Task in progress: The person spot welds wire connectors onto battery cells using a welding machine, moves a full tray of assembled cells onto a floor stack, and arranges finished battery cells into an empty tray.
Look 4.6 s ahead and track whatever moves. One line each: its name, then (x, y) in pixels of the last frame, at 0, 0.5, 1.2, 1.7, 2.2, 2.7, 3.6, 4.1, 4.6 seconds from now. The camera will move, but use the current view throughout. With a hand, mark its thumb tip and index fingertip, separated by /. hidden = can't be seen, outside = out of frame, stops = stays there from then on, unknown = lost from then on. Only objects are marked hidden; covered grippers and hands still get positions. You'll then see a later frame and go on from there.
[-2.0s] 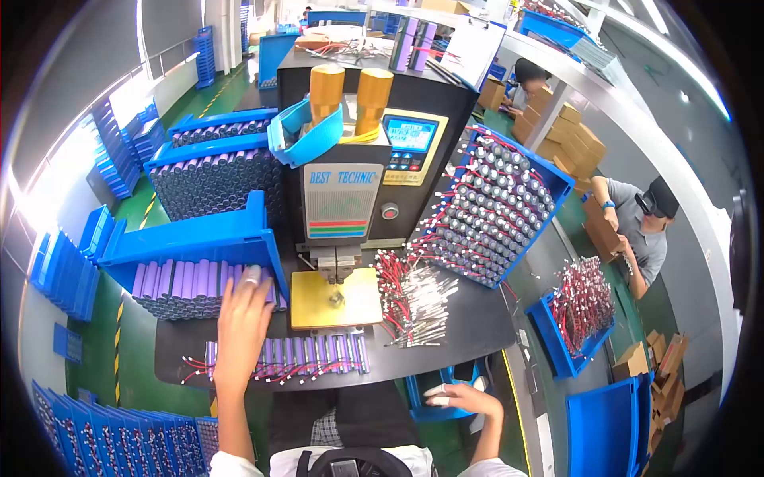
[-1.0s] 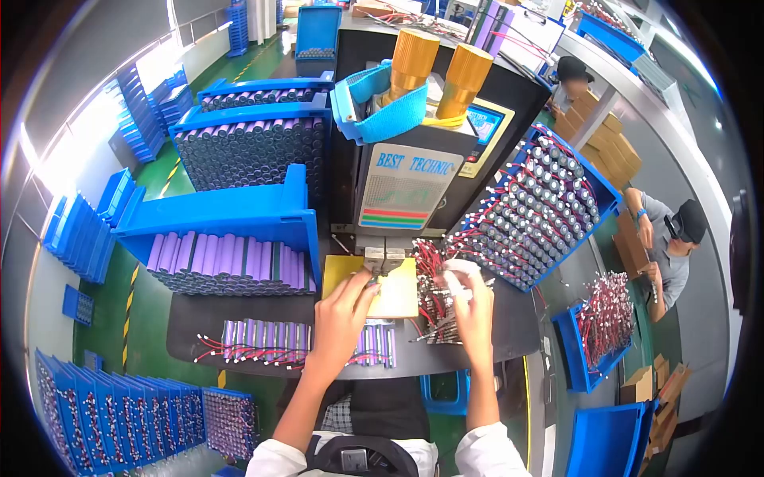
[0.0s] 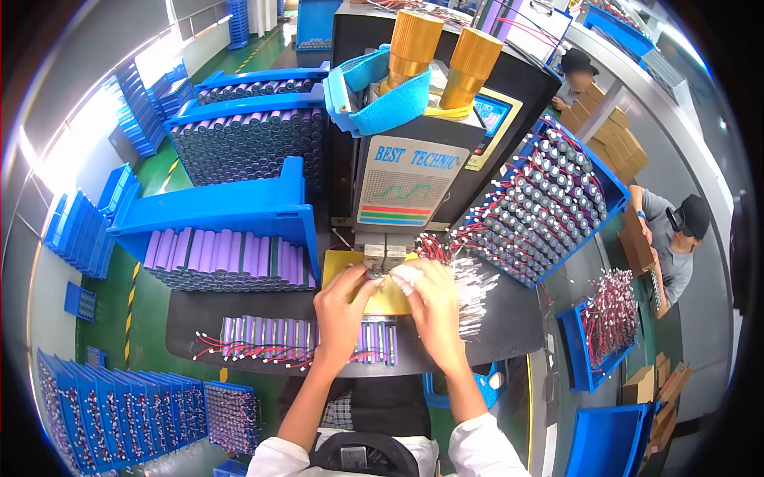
purple battery cell: (374, 277) (375, 274) (385, 316) (390, 317) (379, 297) (375, 279) (405, 348) (402, 344) (390, 344)
red and black wire connector: (389, 277) (388, 275) (403, 302) (367, 353) (365, 342) (373, 353) (386, 371) (378, 364) hidden
left hand: (376, 283)/(365, 273) (377, 284)/(366, 272) (388, 339)/(386, 329) (370, 312)/(360, 294) (386, 310)/(382, 287) (377, 284)/(371, 271) (374, 324)/(377, 307) (286, 330)/(294, 314) (257, 343)/(258, 327)
right hand: (404, 290)/(397, 270) (402, 286)/(403, 270) (413, 296)/(409, 285) (399, 308)/(394, 298) (390, 315)/(397, 287) (384, 307)/(389, 275) (409, 371)/(406, 320) (403, 368)/(408, 335) (385, 366)/(393, 330)

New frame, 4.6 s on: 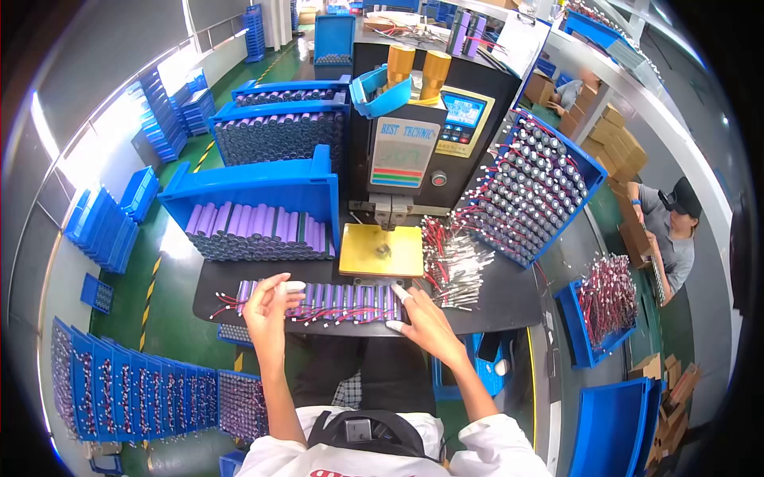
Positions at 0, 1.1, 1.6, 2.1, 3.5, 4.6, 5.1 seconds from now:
purple battery cell: (398, 303) (374, 303) stops
row of wired purple battery cells: (316, 302) (296, 299) stops
left hand: (285, 285)/(287, 274) outside unknown

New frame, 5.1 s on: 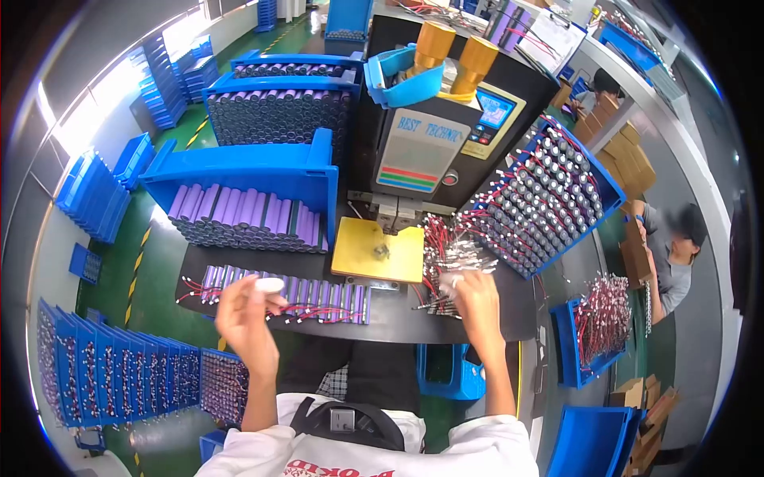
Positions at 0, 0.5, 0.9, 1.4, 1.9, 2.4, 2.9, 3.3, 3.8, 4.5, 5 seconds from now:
purple battery cell: hidden hidden (281, 219) (298, 225) (378, 249) (378, 253) (385, 249) (387, 245) stops
red and black wire connector: hidden hidden hidden hidden hidden hidden (458, 245) (425, 266) (424, 248) (401, 240) (399, 240)
left hand: (258, 291)/(251, 273) (331, 303)/(366, 278) (300, 248)/(300, 222) (288, 234)/(286, 220) (374, 258)/(372, 242) (379, 261)/(375, 242) (386, 257)/(379, 241) (387, 255)/(381, 240) (384, 255)/(379, 241) (382, 252)/(376, 239) (383, 249)/(377, 238)
right hand: (447, 289)/(446, 280) (370, 320)/(373, 304) (458, 296)/(461, 283) (465, 239)/(469, 234) (445, 271)/(445, 263) (450, 275)/(442, 259) (464, 265)/(463, 244) (437, 279)/(425, 259) (435, 264)/(426, 245) (419, 259)/(405, 237) (416, 260)/(403, 236)

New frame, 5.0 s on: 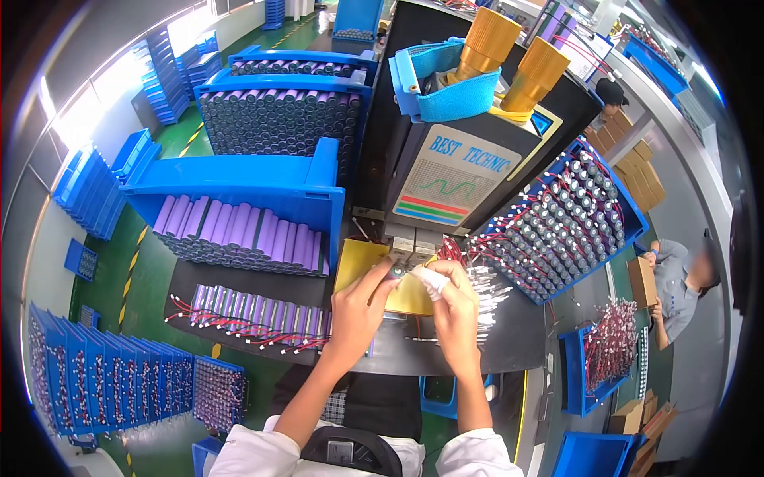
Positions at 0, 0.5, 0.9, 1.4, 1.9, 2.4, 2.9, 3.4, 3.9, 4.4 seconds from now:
purple battery cell: (395, 273) (393, 272) (394, 273) (405, 325) (407, 323) (396, 282) (393, 276) (403, 311) (380, 338) (381, 339)
red and black wire connector: (412, 272) (410, 272) (409, 273) (396, 303) (381, 334) (380, 333) (379, 332) (379, 331) (355, 350) (355, 350)
left hand: (392, 280)/(386, 268) (392, 278)/(384, 265) (391, 279)/(386, 261) (403, 331)/(405, 316) (402, 311)/(407, 288) (400, 290)/(395, 273) (391, 279)/(386, 268) (398, 301)/(401, 287) (293, 284)/(336, 260) (310, 332)/(352, 294)
right hand: (429, 294)/(417, 269) (429, 286)/(420, 269) (428, 287)/(421, 269) (418, 296)/(415, 286) (414, 307)/(415, 288) (395, 318)/(409, 282) (401, 306)/(410, 273) (401, 336)/(408, 284) (378, 361)/(383, 321) (381, 348)/(384, 324)

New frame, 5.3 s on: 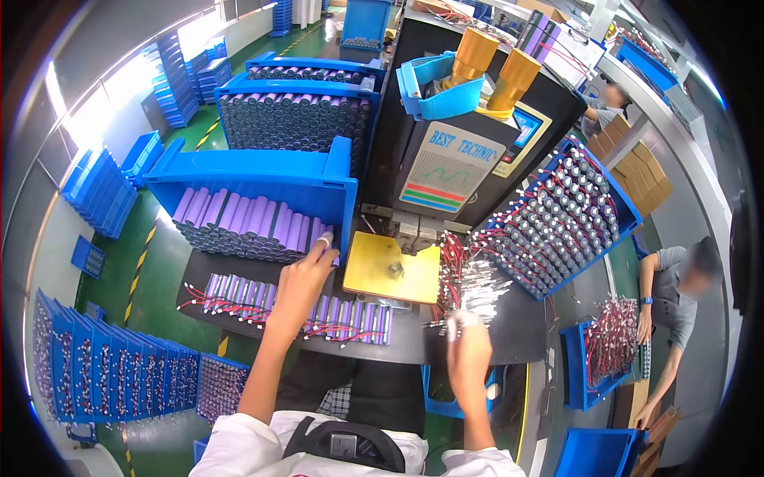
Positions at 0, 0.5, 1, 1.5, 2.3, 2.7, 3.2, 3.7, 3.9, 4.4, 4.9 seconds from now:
purple battery cell: (327, 242) (359, 257) (387, 261) (401, 265) (397, 262) (395, 263) (409, 307) (407, 303) (409, 302) (397, 265) (398, 261)
red and black wire connector: hidden hidden (445, 287) (422, 265) (415, 258) (413, 259) (403, 276) (377, 320) (377, 324) hidden hidden
left hand: (327, 271)/(332, 255) (355, 263)/(351, 246) (395, 267)/(384, 245) (407, 275)/(395, 261) (400, 267)/(390, 257) (397, 269)/(390, 258) (412, 315)/(413, 293) (397, 293)/(398, 278) (408, 304)/(410, 282) (402, 271)/(397, 259) (399, 265)/(394, 258)
right hand: (450, 324)/(455, 318) (455, 302)/(448, 285) (459, 298)/(449, 280) (437, 283)/(426, 260) (434, 278)/(425, 260) (434, 279)/(423, 260) (436, 274)/(440, 268) (414, 288)/(414, 276) (414, 290)/(415, 276) (402, 297)/(413, 264) (408, 288)/(415, 261)

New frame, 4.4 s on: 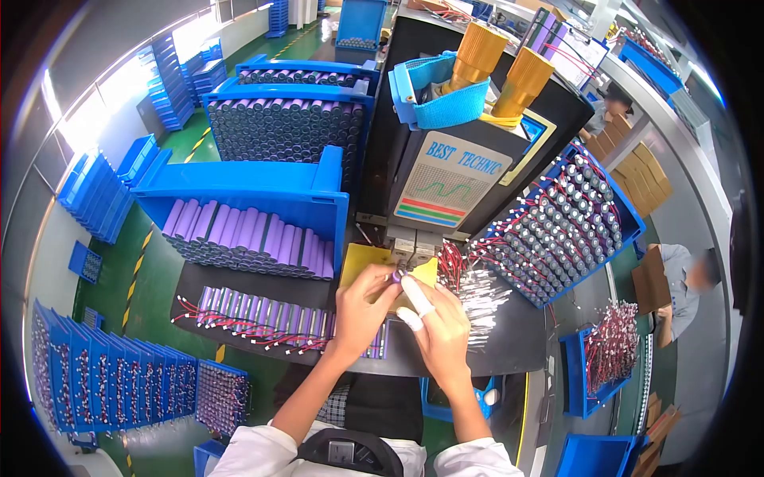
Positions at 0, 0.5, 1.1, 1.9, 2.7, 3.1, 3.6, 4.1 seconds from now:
purple battery cell: (376, 338) (376, 338) (376, 338) (353, 335) (334, 333) (343, 333) stops
purple battery cell: (384, 341) (384, 341) (384, 341) (361, 336) (339, 335) (348, 334) stops
purple battery cell: (393, 280) (394, 275) (400, 341) (369, 337) (347, 336) stops
purple battery cell: hidden hidden hidden hidden hidden (321, 262) (324, 256) (357, 271)
red and black wire connector: hidden hidden (374, 355) (335, 348) hidden hidden hidden hidden
row of wired purple battery cells: (286, 321) (286, 321) (286, 321) (262, 317) (243, 316) (255, 313) stops
left hand: (398, 286)/(392, 273) (395, 279)/(389, 272) (377, 311)/(378, 296) (286, 278)/(293, 268) (260, 282)/(262, 268) (276, 277)/(278, 263) (327, 283)/(325, 265) (350, 275)/(343, 257)
right hand: (398, 314)/(409, 281) (404, 304)/(411, 276) (401, 364)/(405, 314) (357, 360)/(366, 315) (341, 360)/(346, 310) (359, 363)/(361, 323) (461, 326)/(464, 316) (463, 294)/(463, 283)

